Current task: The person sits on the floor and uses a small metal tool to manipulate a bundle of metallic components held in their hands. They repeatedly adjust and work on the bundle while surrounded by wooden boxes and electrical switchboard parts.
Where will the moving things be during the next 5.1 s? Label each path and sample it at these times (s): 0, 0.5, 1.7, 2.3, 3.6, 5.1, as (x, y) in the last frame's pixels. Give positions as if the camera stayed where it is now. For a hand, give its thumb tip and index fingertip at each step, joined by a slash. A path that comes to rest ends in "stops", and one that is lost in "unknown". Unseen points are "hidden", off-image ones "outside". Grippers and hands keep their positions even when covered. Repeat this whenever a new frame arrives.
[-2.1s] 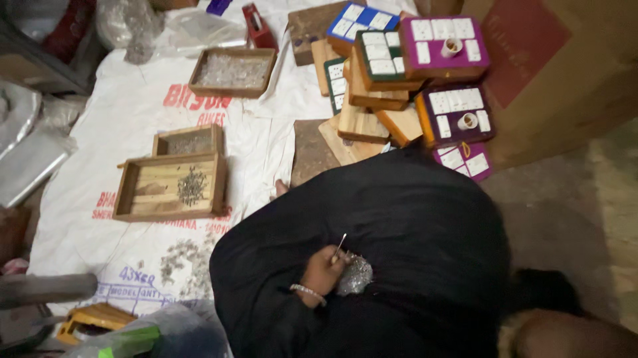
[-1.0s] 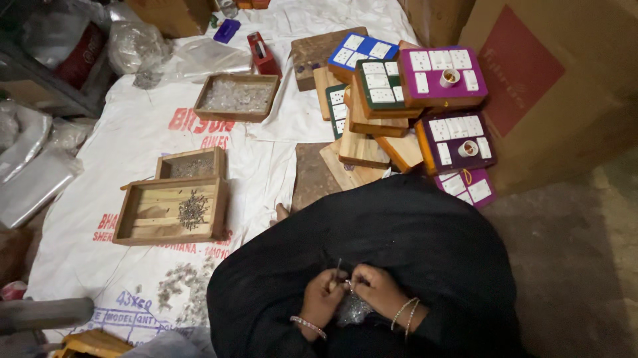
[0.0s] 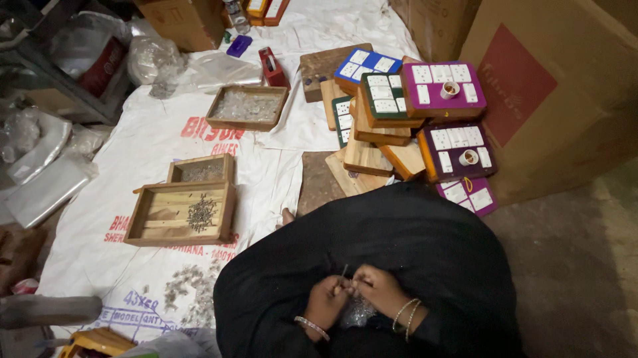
thin metal tool: (343, 273) (349, 279) hidden (340, 296) (331, 292) (339, 306)
bundle of shiny metallic components: (357, 310) (362, 310) (350, 334) (350, 329) (343, 330) (349, 341)
left hand: (349, 290)/(349, 289) (346, 290)/(347, 288) (343, 310)/(342, 309) (336, 305)/(332, 302) (335, 311)/(338, 309) (341, 318)/(341, 315)
right hand: (356, 285)/(355, 286) (364, 280)/(360, 282) (344, 306)/(343, 305) (344, 306)/(345, 308) (344, 309)/(344, 312) (354, 322)/(350, 317)

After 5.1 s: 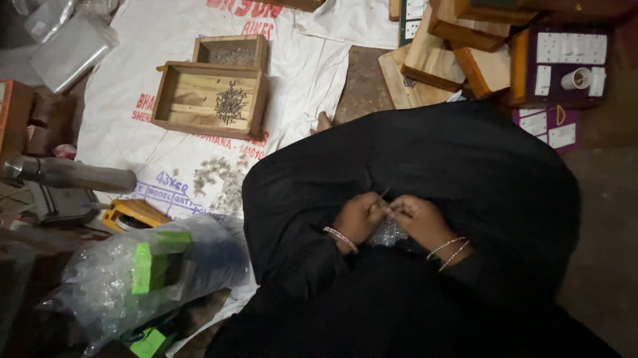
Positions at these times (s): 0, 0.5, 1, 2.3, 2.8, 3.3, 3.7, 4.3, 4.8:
thin metal tool: (383, 196) (364, 187) (378, 194) hidden (396, 213) (388, 218) (381, 212) (371, 203) (373, 209)
bundle of shiny metallic components: (387, 232) (382, 235) (393, 234) (399, 242) (397, 238) (392, 240) (383, 247) (374, 243) (380, 245)
left hand: (383, 207)/(383, 205) (372, 203)/(377, 201) (391, 215)/(388, 209) (392, 223)/(391, 221) (391, 221)/(388, 224) (382, 226)/(380, 225) (379, 225)/(379, 224) (367, 212)/(367, 216) (377, 223)/(379, 220)
right hand: (395, 215)/(390, 210) (390, 232)/(388, 224) (403, 211)/(398, 207) (401, 224)/(396, 225) (407, 205)/(402, 206) (394, 211)/(392, 209) (383, 221)/(380, 219) (380, 232)/(380, 233) (383, 227)/(383, 228)

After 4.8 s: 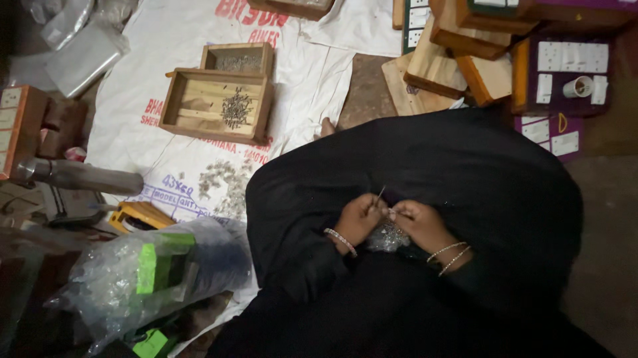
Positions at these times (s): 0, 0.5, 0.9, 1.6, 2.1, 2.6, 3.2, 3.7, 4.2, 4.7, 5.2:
thin metal tool: (379, 196) (380, 198) (381, 199) (377, 196) (381, 198) (383, 201) (377, 195) (374, 193) (381, 199) (353, 186) (359, 191)
left hand: (384, 211)/(386, 208) (382, 215)/(384, 214) (378, 211)/(377, 212) (374, 212)/(372, 211) (380, 211)/(380, 205) (381, 214)/(380, 209) (377, 209)/(377, 211) (377, 208)/(379, 211) (384, 215)/(381, 217) (368, 199)/(369, 198) (367, 206)/(372, 202)
right hand: (390, 216)/(390, 218) (393, 214)/(388, 214) (390, 219)/(390, 220) (396, 211)/(395, 209) (395, 210)/(394, 209) (395, 213)/(393, 213) (390, 222)/(389, 219) (388, 222)/(387, 218) (388, 218)/(389, 221) (384, 222)/(381, 214) (380, 226)/(380, 219)

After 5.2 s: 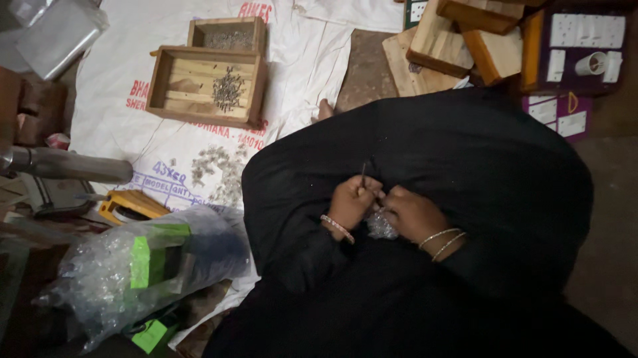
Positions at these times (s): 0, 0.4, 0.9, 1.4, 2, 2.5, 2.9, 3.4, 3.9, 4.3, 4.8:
thin metal tool: (363, 177) (375, 185) (378, 182) (378, 182) (375, 183) (392, 190) (396, 194) (380, 203) (381, 195) (381, 198) (367, 184)
bundle of shiny metallic components: (380, 224) (391, 221) (392, 220) (391, 221) (388, 222) (394, 220) (396, 221) (383, 230) (383, 225) (383, 228) (374, 224)
left hand: (372, 192)/(377, 188) (388, 201)/(385, 195) (382, 199)/(384, 200) (383, 200)/(387, 201) (380, 198)/(384, 198) (387, 200)/(388, 200) (387, 204)/(389, 202) (379, 208)/(377, 207) (374, 201)/(368, 204) (375, 205)/(370, 205) (366, 194)/(365, 197)
right hand: (385, 214)/(385, 206) (397, 198)/(392, 195) (395, 200)/(392, 198) (395, 205)/(395, 192) (392, 206)/(391, 202) (406, 187)/(402, 189) (404, 187)/(400, 186) (383, 204)/(383, 202) (382, 203)/(381, 203) (383, 210)/(384, 212) (382, 240)/(383, 241)

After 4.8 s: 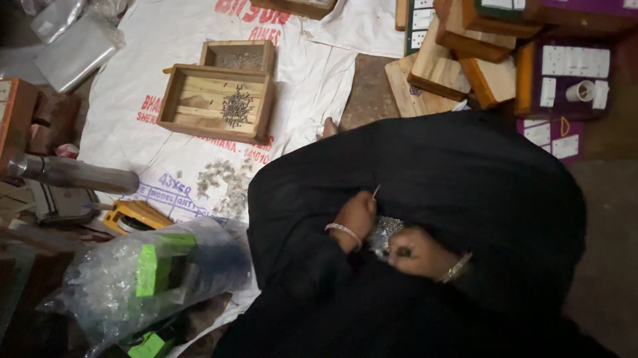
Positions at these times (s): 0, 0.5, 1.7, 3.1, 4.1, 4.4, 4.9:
thin metal tool: (376, 193) (391, 204) (391, 204) (382, 197) (366, 189) (383, 199) (383, 200)
bundle of shiny metallic components: (384, 236) (394, 241) stops
left hand: (375, 203)/(374, 207) (395, 221)/(395, 221) (389, 221)/(388, 219) (388, 211)/(386, 212) (380, 206)/(383, 201) (391, 217)/(392, 218) (385, 217)/(387, 218)
right hand: (392, 253)/(394, 254) (395, 230)/(395, 229) (400, 222)/(400, 228) (404, 217)/(399, 212) (394, 214)/(394, 211) (397, 215)/(394, 211) (399, 217)/(399, 214)

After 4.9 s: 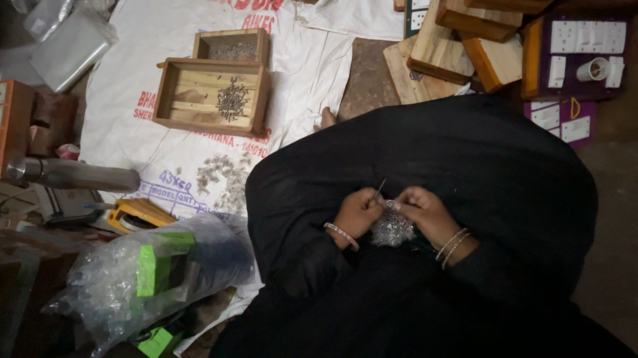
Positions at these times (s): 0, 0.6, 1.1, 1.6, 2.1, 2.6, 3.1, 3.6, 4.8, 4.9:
thin metal tool: (380, 189) (380, 189) (384, 193) (390, 195) (397, 200) (398, 200) (398, 193) (397, 196) (390, 189) (386, 184)
right hand: (396, 207)/(397, 203) (395, 208)/(393, 207) (395, 216)/(393, 216) (396, 214)/(394, 216) (410, 189)/(403, 194) (405, 194)/(403, 194) (396, 198)/(397, 186) (396, 206)/(397, 208) (404, 212)/(402, 215) (404, 213)/(403, 216)

